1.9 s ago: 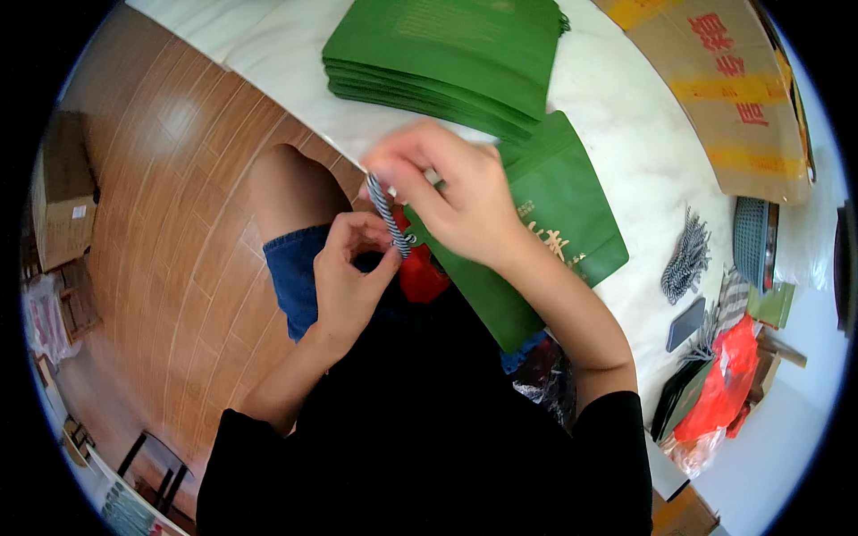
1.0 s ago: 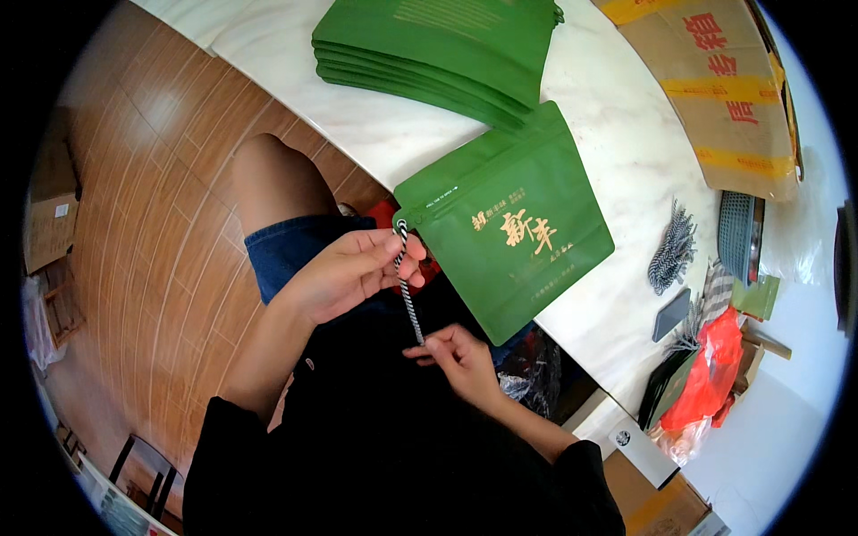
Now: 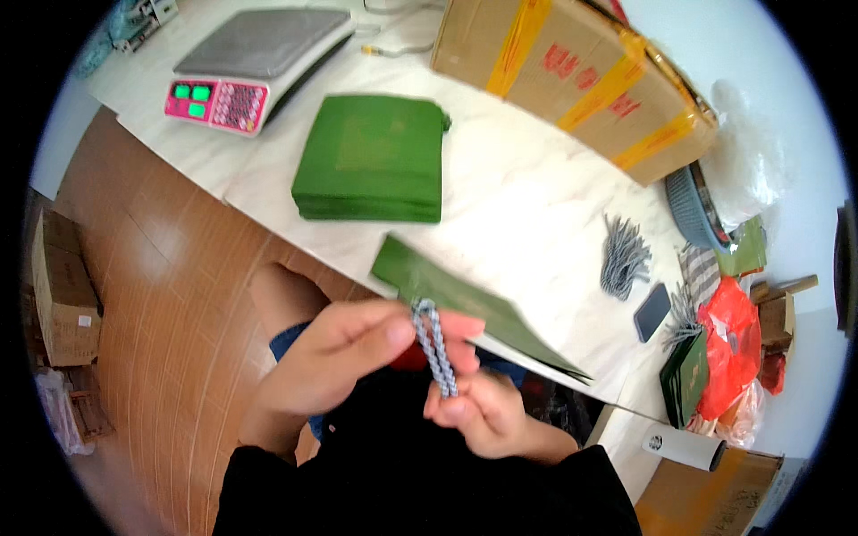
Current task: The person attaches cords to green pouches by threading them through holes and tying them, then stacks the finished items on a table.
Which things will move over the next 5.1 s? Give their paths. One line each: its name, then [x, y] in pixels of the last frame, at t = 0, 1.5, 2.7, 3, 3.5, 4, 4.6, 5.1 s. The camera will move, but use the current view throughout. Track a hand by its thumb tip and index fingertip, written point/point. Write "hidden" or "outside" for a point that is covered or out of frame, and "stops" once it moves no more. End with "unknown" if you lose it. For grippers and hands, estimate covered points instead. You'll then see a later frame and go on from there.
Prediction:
green pouch with gold lettering: [472, 306] [230, 282] [240, 335] [223, 344] [231, 351] [238, 349] [250, 327] [254, 318]
black-and-white striped cord: [436, 348] [282, 310] [228, 373] [233, 369] [248, 370] [257, 368] [267, 354] [274, 350]
left hand: [409, 323]/[466, 324] [268, 354]/[261, 332] [229, 379]/[221, 370] [237, 371]/[233, 364] [259, 377]/[258, 367] [250, 378]/[268, 368] [277, 364]/[280, 360] [281, 361]/[284, 358]
right hand: [437, 408]/[430, 405] [281, 306]/[275, 340] [254, 367]/[248, 357] [249, 374]/[240, 360] [260, 374]/[255, 361] [269, 368]/[262, 356] [283, 364]/[282, 354] [283, 361]/[290, 358]

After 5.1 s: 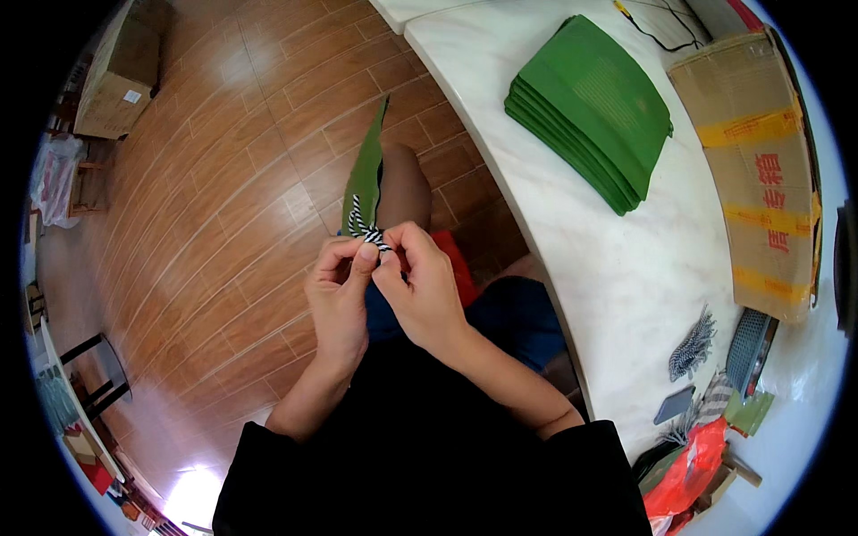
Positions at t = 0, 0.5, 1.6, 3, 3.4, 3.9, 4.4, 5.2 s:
green pouch with gold lettering: [365, 181] [362, 186] [426, 229] [409, 258] stops
black-and-white striped cord: [369, 233] [369, 239] [369, 287] [401, 318] [408, 323] [406, 319] [411, 321] [422, 329]
left hand: [369, 250]/[372, 247] [366, 251]/[367, 248] [357, 300]/[345, 293] [381, 329]/[394, 311] [385, 327]/[411, 301] [398, 331]/[406, 311] [402, 333]/[408, 316] [398, 336]/[408, 320]
right hand: [376, 255]/[384, 253] [377, 263]/[389, 260] [379, 291]/[387, 280] [440, 319]/[445, 308] [411, 330]/[412, 309] [417, 322]/[420, 316] [423, 327]/[427, 317] [433, 318]/[426, 327]

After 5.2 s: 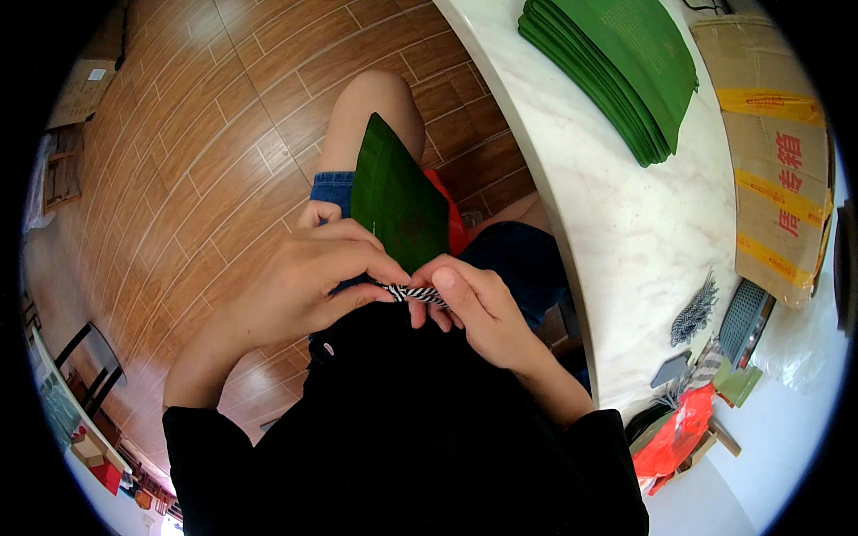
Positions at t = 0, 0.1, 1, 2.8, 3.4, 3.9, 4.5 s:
green pouch with gold lettering: [399, 201] [400, 202] [402, 199] [416, 220] [414, 215] [384, 198] [381, 192]
black-and-white striped cord: [413, 293] [399, 295] [411, 295] [415, 300] [405, 286] [352, 268] [355, 275]
left hand: [384, 304]/[396, 285] [382, 305]/[399, 287] [393, 313]/[404, 287] [395, 300]/[397, 284] [379, 277]/[377, 264] [354, 285]/[356, 273] [355, 297]/[353, 279]
right hand: [426, 280]/[417, 289] [417, 291]/[411, 302] [419, 291]/[424, 294] [427, 300]/[434, 289] [413, 302]/[421, 281] [373, 292]/[374, 279] [374, 290]/[379, 276]

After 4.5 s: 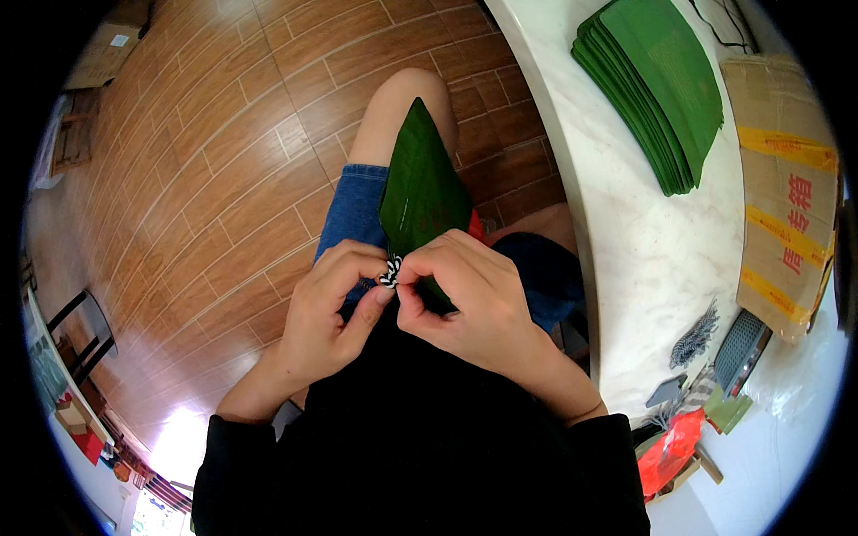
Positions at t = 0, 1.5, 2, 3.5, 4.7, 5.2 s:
green pouch with gold lettering: [425, 192] [436, 183] [440, 183] [473, 165] [445, 194] [421, 240]
black-and-white striped cord: [390, 272] [417, 270] [423, 265] [468, 249] [402, 261] [354, 197]
left hand: [385, 293]/[385, 275] [395, 278]/[395, 267] [415, 278]/[412, 271] [453, 220]/[487, 239] [400, 227]/[421, 263] [321, 207]/[351, 227]
right hand: [408, 288]/[419, 276] [438, 277]/[443, 264] [437, 275]/[451, 257] [467, 280]/[480, 276] [458, 210]/[464, 150] [393, 146]/[404, 139]

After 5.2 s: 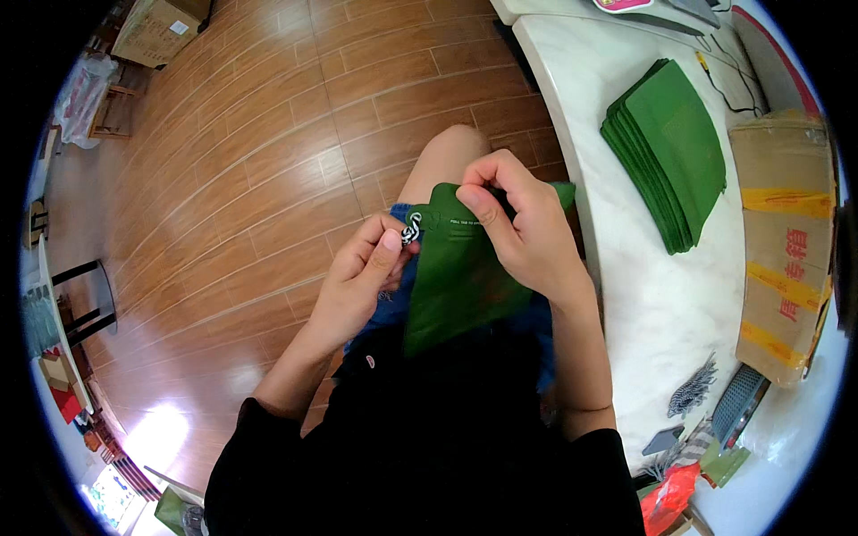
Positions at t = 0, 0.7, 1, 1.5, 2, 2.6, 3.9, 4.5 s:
green pouch with gold lettering: [472, 271] [482, 250] [508, 315] [662, 324] [674, 449] [629, 501] hidden hidden
black-and-white striped cord: [410, 230] [437, 235] [440, 201] [597, 151] [694, 374] [660, 464] hidden hidden
black-and-white striped cord: hidden hidden hidden hidden hidden hidden [711, 431] [719, 176]
left hand: [392, 231]/[412, 253] [415, 265]/[417, 256] [441, 251]/[461, 230] [649, 216]/[660, 223] [652, 416]/[643, 418] [630, 401]/[623, 403] outside outside
right hand: [463, 193]/[471, 189] [497, 200]/[504, 196] [528, 202]/[536, 196] [684, 450]/[706, 411] [640, 474]/[637, 451] [612, 513]/[609, 505] [743, 454]/[747, 448] [664, 168]/[693, 159]

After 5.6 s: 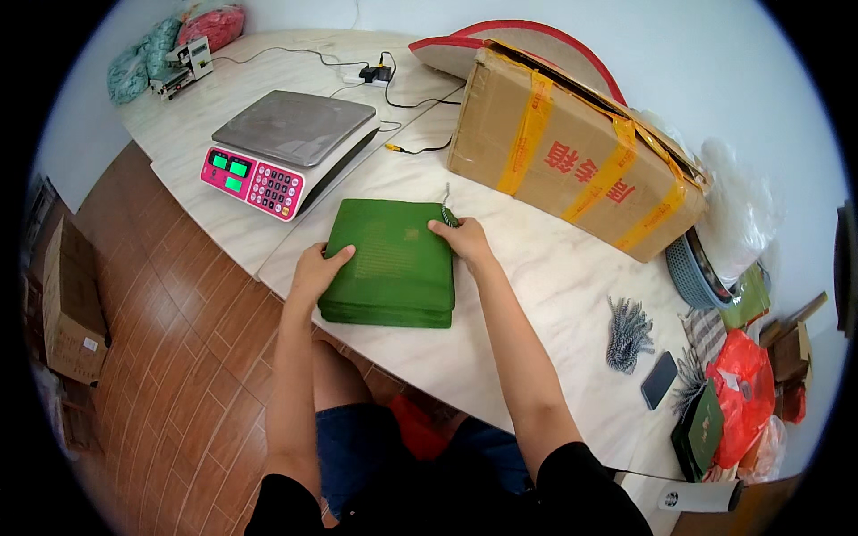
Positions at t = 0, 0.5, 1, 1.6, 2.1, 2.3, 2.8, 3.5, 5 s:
stack of green pouches: [390, 261] [392, 243] [470, 245] stops
black-and-white striped cord: [448, 210] [482, 261] [468, 335] [449, 330] [494, 364] [537, 369] [550, 374] [464, 415] [442, 413]
green pouch with gold lettering: hidden hidden [457, 287] [459, 284] [445, 312] [456, 310] [463, 289] [469, 348] [476, 336]
left hand: [350, 250]/[331, 250] [335, 246]/[342, 233] [359, 310]/[359, 299] [387, 323]/[384, 326] [379, 362]/[377, 368] [405, 368]/[408, 373] [414, 346]/[412, 349] [402, 396]/[415, 406] [417, 399]/[420, 390]
right hand: [428, 222]/[444, 227] [442, 281]/[447, 257] [477, 353]/[480, 318] [452, 341]/[458, 314] [533, 352]/[538, 349] [539, 377]/[550, 364] [513, 360]/[511, 348] [448, 420]/[457, 411] [436, 404]/[437, 366]

